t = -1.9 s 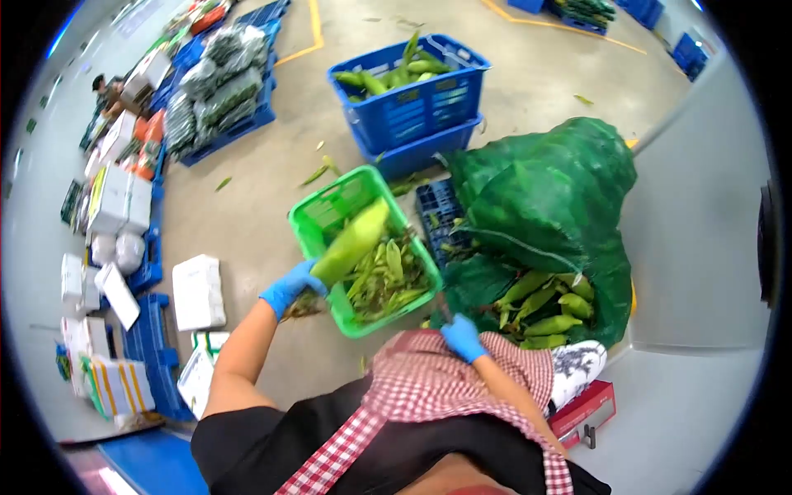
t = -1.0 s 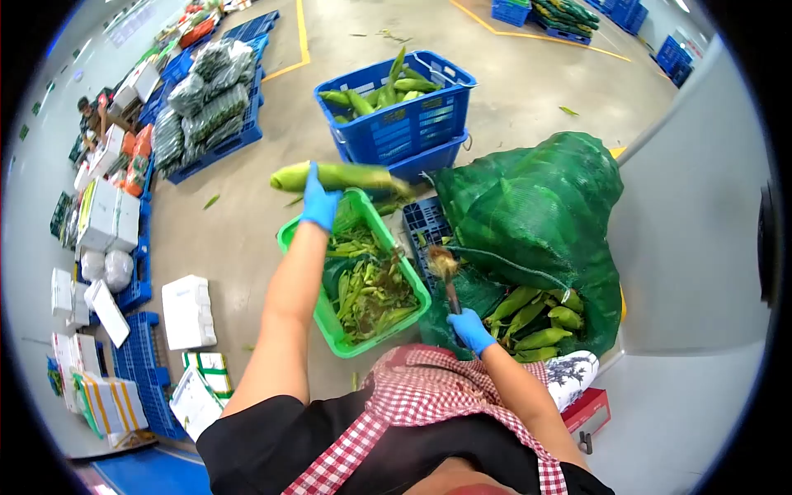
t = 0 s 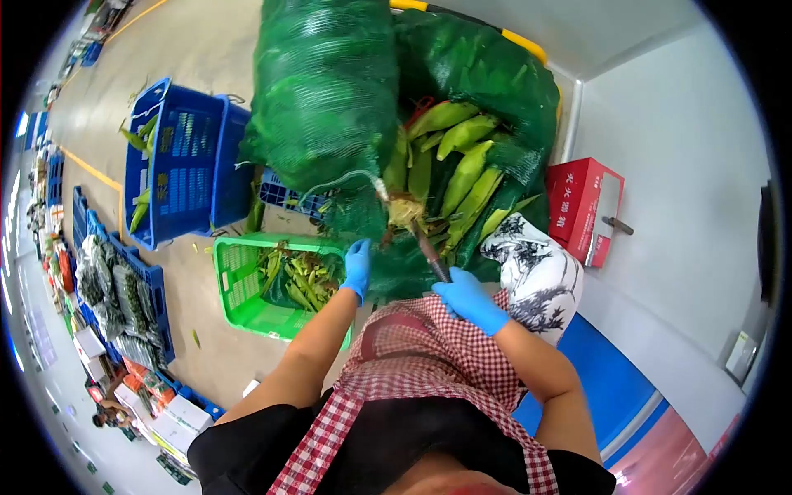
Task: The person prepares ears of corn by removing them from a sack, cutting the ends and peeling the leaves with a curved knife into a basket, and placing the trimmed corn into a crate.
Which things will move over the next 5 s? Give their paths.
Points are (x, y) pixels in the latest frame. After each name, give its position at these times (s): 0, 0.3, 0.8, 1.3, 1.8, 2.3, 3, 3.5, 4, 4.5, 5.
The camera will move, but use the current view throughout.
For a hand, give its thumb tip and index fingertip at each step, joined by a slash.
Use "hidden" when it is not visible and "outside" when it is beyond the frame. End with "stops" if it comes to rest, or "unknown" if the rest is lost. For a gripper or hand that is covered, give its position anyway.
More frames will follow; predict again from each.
curved knife: (423, 241) (522, 161) (491, 134) (281, 353) (179, 405) (276, 349) (428, 200) (546, 136) (480, 140) (288, 354) (180, 411)
ear of corn in green husk: (421, 176) (419, 176) (373, 246) (229, 412) (183, 434) (185, 411) hidden hidden hidden hidden hidden
ear of corn in green husk: (396, 167) (396, 167) (396, 167) (396, 167) (396, 167) (396, 167) (396, 167) (405, 177) (374, 255) (221, 392) (206, 402)
left hand: (369, 242)/(367, 241) (431, 201)/(411, 194) (368, 267)/(381, 261) (248, 418)/(247, 405) (187, 432)/(180, 417) (188, 399)/(181, 397) (223, 284)/(226, 274) (413, 190)/(385, 177) (373, 278)/(364, 256) (231, 408)/(219, 395) (202, 409)/(198, 400)
right hand: (438, 281)/(445, 281) (508, 204)/(509, 209) (463, 203)/(469, 203) (307, 363)/(312, 351) (232, 427)/(230, 415) (308, 364)/(312, 357) (451, 296)/(457, 290) (519, 198)/(519, 203) (457, 226)/(465, 225) (311, 361)/(313, 347) (211, 432)/(211, 423)

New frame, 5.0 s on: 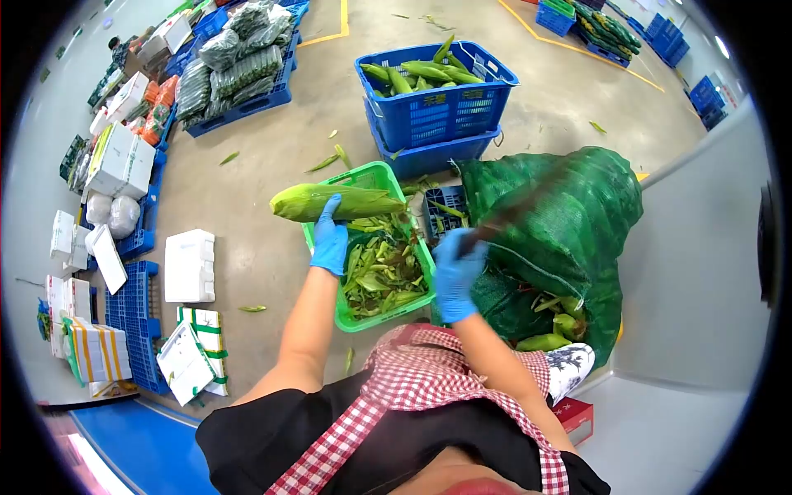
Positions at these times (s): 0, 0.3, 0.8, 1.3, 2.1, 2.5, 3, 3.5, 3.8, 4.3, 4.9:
curved knife: (514, 213) (439, 262) (580, 279) (626, 360) (582, 278) (445, 283) (546, 185) (469, 251) (526, 289) (641, 355) (625, 364)
ear of corn in green husk: (568, 325) (568, 325) (568, 325) (568, 325) (494, 283) (342, 252) (380, 181) (373, 213) (430, 91) hidden hidden
ear of corn in green husk: (543, 343) (543, 343) (543, 343) (543, 343) (543, 343) (543, 343) (543, 343) (543, 343) (543, 343) (543, 343) (557, 333)
left hand: (336, 200)/(331, 192) (341, 179)/(341, 179) (515, 234)/(512, 239) (564, 328)/(564, 311) (470, 297)/(461, 302) (317, 296)/(320, 298) (375, 176)/(367, 157) (372, 202)/(364, 194) (404, 102)/(411, 102) (539, 328)/(532, 325) (555, 343)/(553, 326)
right hand: (446, 235)/(453, 233) (439, 301)/(443, 304) (562, 324)/(561, 326) (608, 358)/(605, 360) (562, 314)/(563, 317) (454, 316)/(460, 315) (521, 247)/(522, 249) (469, 289)/(471, 291) (518, 325)/(519, 326) (620, 354)/(617, 356) (607, 362)/(605, 364)

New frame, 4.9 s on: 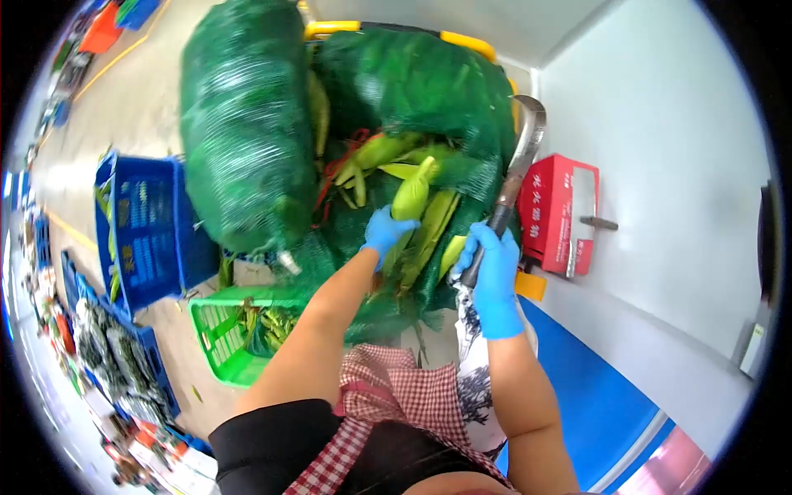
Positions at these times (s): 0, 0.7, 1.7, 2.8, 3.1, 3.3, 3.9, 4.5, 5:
curved knife: (517, 173) (258, 401) (237, 375) (502, 187) (426, 167) (209, 321) (226, 400) (240, 396) (268, 339)
ear of corn in green husk: (408, 204) (209, 412) (95, 378) hidden hidden hidden hidden hidden hidden
ear of corn in green husk: (429, 233) hidden hidden (424, 233) (311, 316) (244, 394) (206, 473) (195, 454) hidden
left hand: (415, 227)/(392, 210) (211, 431)/(205, 422) (108, 384)/(105, 379) (429, 256)/(408, 244) (316, 322)/(325, 313) (253, 405)/(252, 386) (212, 471)/(203, 460) (186, 448)/(184, 440) (145, 342)/(147, 331)
right hand: (476, 225)/(478, 227) (279, 406)/(280, 391) (277, 400)/(283, 394) (467, 239)/(469, 241) (394, 253)/(402, 253) (261, 365)/(266, 353) (259, 414)/(261, 405) (278, 415)/(285, 402) (328, 384)/(336, 371)

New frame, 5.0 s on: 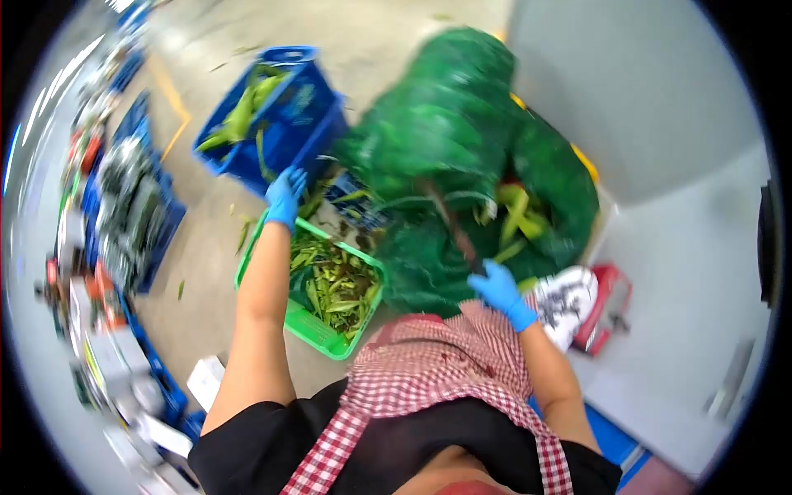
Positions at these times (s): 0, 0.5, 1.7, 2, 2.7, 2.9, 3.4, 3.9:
curved knife: (452, 225) (597, 207) (487, 180) (378, 308) (338, 333) (357, 271) (492, 185) (604, 214)
ear of corn in green husk: (510, 193) (510, 193) (333, 273) (253, 337) (197, 287) (216, 272) hidden hidden
left hand: (286, 172)/(291, 169) (483, 231)/(480, 221) (323, 286)/(331, 287) (255, 364)/(268, 350) (215, 279)/(203, 276) (212, 255)/(217, 249) (388, 221)/(391, 229) (521, 222)/(519, 221)
right hand: (473, 277)/(477, 275) (576, 226)/(575, 230) (416, 235)/(423, 230) (388, 321)/(397, 314) (348, 330)/(353, 324) (381, 303)/(390, 303) (499, 244)/(506, 244) (585, 240)/(585, 244)

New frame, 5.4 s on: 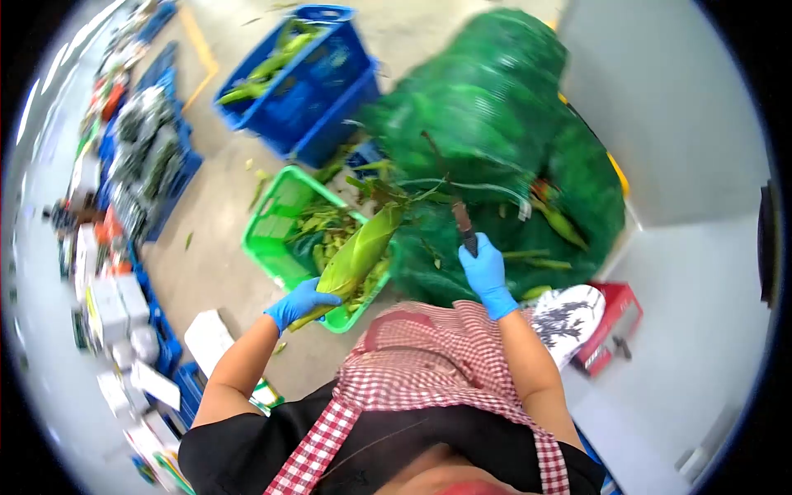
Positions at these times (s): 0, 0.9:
curved knife: (454, 198) (299, 221)
ear of corn in green husk: (356, 257) (217, 277)
left hand: (343, 301)/(343, 290) (207, 273)/(218, 261)
right hand: (465, 244)/(472, 239) (314, 249)/(320, 236)

